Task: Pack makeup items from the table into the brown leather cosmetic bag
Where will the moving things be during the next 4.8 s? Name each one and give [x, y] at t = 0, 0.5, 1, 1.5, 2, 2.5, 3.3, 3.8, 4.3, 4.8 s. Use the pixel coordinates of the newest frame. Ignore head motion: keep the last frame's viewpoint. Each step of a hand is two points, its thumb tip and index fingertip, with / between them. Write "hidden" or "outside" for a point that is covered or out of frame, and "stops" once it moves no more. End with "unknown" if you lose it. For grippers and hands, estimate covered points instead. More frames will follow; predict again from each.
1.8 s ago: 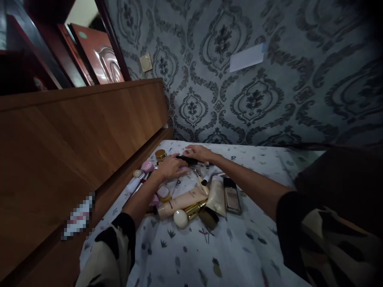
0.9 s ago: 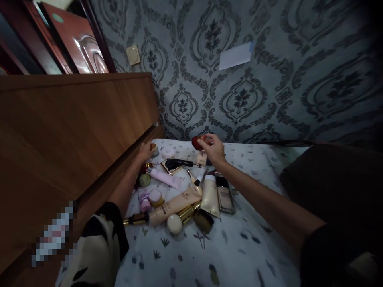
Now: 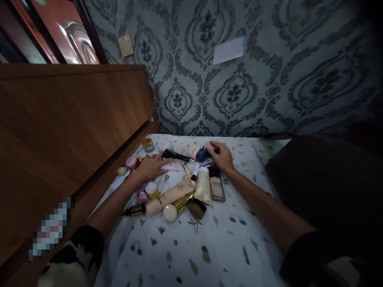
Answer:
round navy blue compact: [202, 155] [202, 155] [202, 155] [202, 155] [202, 155] [202, 155] [202, 155] [203, 155] [188, 140] [197, 152]
pale yellow tube with white cap: [203, 185] [203, 185] [203, 185] [203, 185] [200, 175] [194, 177] [202, 171] [189, 183] stops
large peach cosmetic tube: [170, 197] [170, 197] [179, 178] [164, 180] [163, 183] stops
left hand: [168, 171]/[173, 160] [160, 165]/[163, 153] [177, 194]/[184, 184] [166, 175]/[168, 170] [201, 196]/[211, 186] [185, 202]/[184, 201] [200, 182]/[205, 168] [205, 160]/[202, 153] [188, 132]/[189, 138] [199, 147]/[197, 142]
right hand: [207, 147]/[209, 143] [211, 147]/[213, 141] [209, 148]/[211, 141] [208, 148]/[212, 141] [207, 150]/[212, 141] [208, 150]/[212, 141] [218, 145]/[215, 142] [221, 146]/[215, 142] [211, 146]/[210, 142] [211, 147]/[210, 141]

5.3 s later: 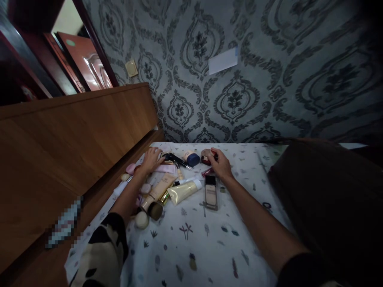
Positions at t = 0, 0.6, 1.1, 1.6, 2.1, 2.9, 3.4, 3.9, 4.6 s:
frosted cream jar with gold lid: [150, 153] [150, 153] [150, 153] [150, 153] [151, 156] [154, 162] stops
pink cosmetic tube: [166, 168] [171, 166] [171, 164] [171, 161] [167, 162] stops
large peach cosmetic tube: [159, 190] [159, 190] [159, 190] [159, 190] [159, 190] [159, 190] hidden hidden [146, 187]
left hand: [163, 158]/[162, 152] [166, 169]/[172, 158] [168, 167]/[173, 160] [164, 160]/[170, 155] [155, 152]/[153, 145] [159, 160]/[156, 156] [168, 194]/[174, 180] [158, 196]/[164, 184] [147, 184]/[149, 177]
right hand: [208, 154]/[209, 149] [205, 157]/[208, 149] [205, 157]/[208, 149] [206, 157]/[208, 149] [209, 153]/[210, 149] [210, 153]/[210, 149] [198, 158]/[194, 155] [176, 192]/[175, 187] [183, 197]/[178, 189]

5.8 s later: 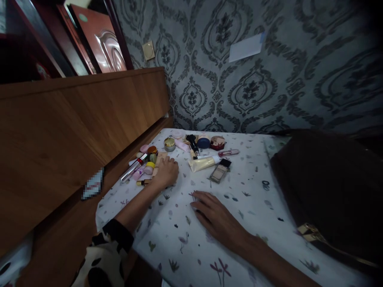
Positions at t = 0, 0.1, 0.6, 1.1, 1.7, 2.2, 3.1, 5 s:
frosted cream jar with gold lid: [169, 144] [169, 144] [172, 144] [174, 145] [181, 155] [187, 166] [194, 194] hidden
left hand: [175, 170]/[177, 169] [172, 169]/[173, 170] [177, 145]/[174, 139] [177, 147]/[178, 145] [188, 159]/[186, 157] [191, 168]/[191, 163] [200, 186]/[197, 191] unknown
right hand: [197, 210]/[191, 207] [197, 210]/[191, 207] [200, 208]/[193, 205] [200, 209]/[193, 205] [210, 186]/[207, 174] [198, 177]/[194, 173] [242, 192]/[242, 183] [243, 207]/[238, 204]

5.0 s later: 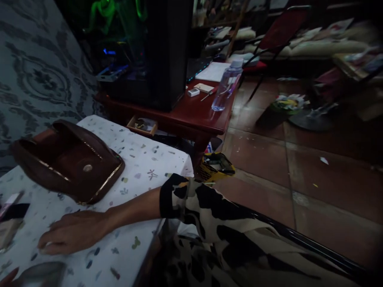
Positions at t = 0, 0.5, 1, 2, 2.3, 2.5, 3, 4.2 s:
frosted cream jar with gold lid: hidden hidden hidden [19, 260] [25, 244] [12, 252] outside [50, 134]
right hand: [36, 254]/[38, 252] [35, 255]/[41, 258] [28, 272]/[29, 264] [1, 271]/[7, 257] [13, 272]/[10, 231] [9, 278]/outside outside [51, 149]/[48, 124]

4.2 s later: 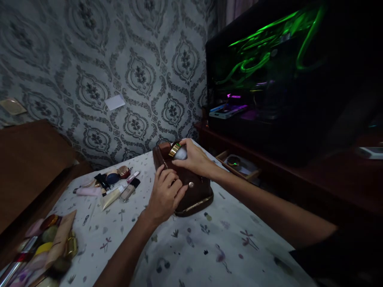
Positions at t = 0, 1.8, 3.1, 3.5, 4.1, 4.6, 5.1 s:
frosted cream jar with gold lid: [178, 151] hidden hidden [170, 158] stops
left hand: [185, 184]/[182, 188] [182, 191]/[183, 194] [183, 192]/[184, 183] [169, 190]/[169, 176] [125, 172]/[122, 166] [130, 171]/[126, 166] [143, 181]/[143, 176]

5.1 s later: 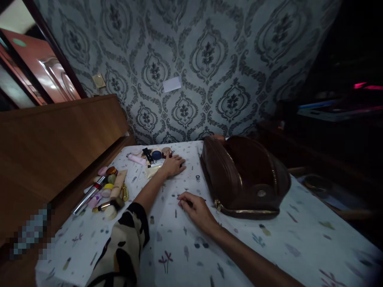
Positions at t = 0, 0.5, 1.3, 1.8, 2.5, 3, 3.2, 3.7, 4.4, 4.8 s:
red jar with rose-gold lid: [167, 152] [169, 152] [176, 154] [180, 155] [181, 157] [187, 164] [188, 170] [186, 175] [183, 173] [183, 173]
left hand: [185, 166]/[184, 162] [173, 154]/[170, 150] [185, 158]/[184, 153] [179, 152]/[176, 147] [183, 152]/[179, 153] [189, 162]/[187, 161] [190, 168]/[189, 165] [184, 170]/[188, 166] [166, 155]/[166, 152] [170, 171]/[167, 166]
right hand: [181, 201]/[176, 202] [181, 201]/[176, 202] [181, 202]/[176, 203] [181, 203]/[176, 202] [181, 202]/[175, 201] [182, 203]/[176, 201] [184, 200]/[177, 197] [190, 192]/[186, 185] [188, 193]/[184, 190] [187, 194]/[183, 192]

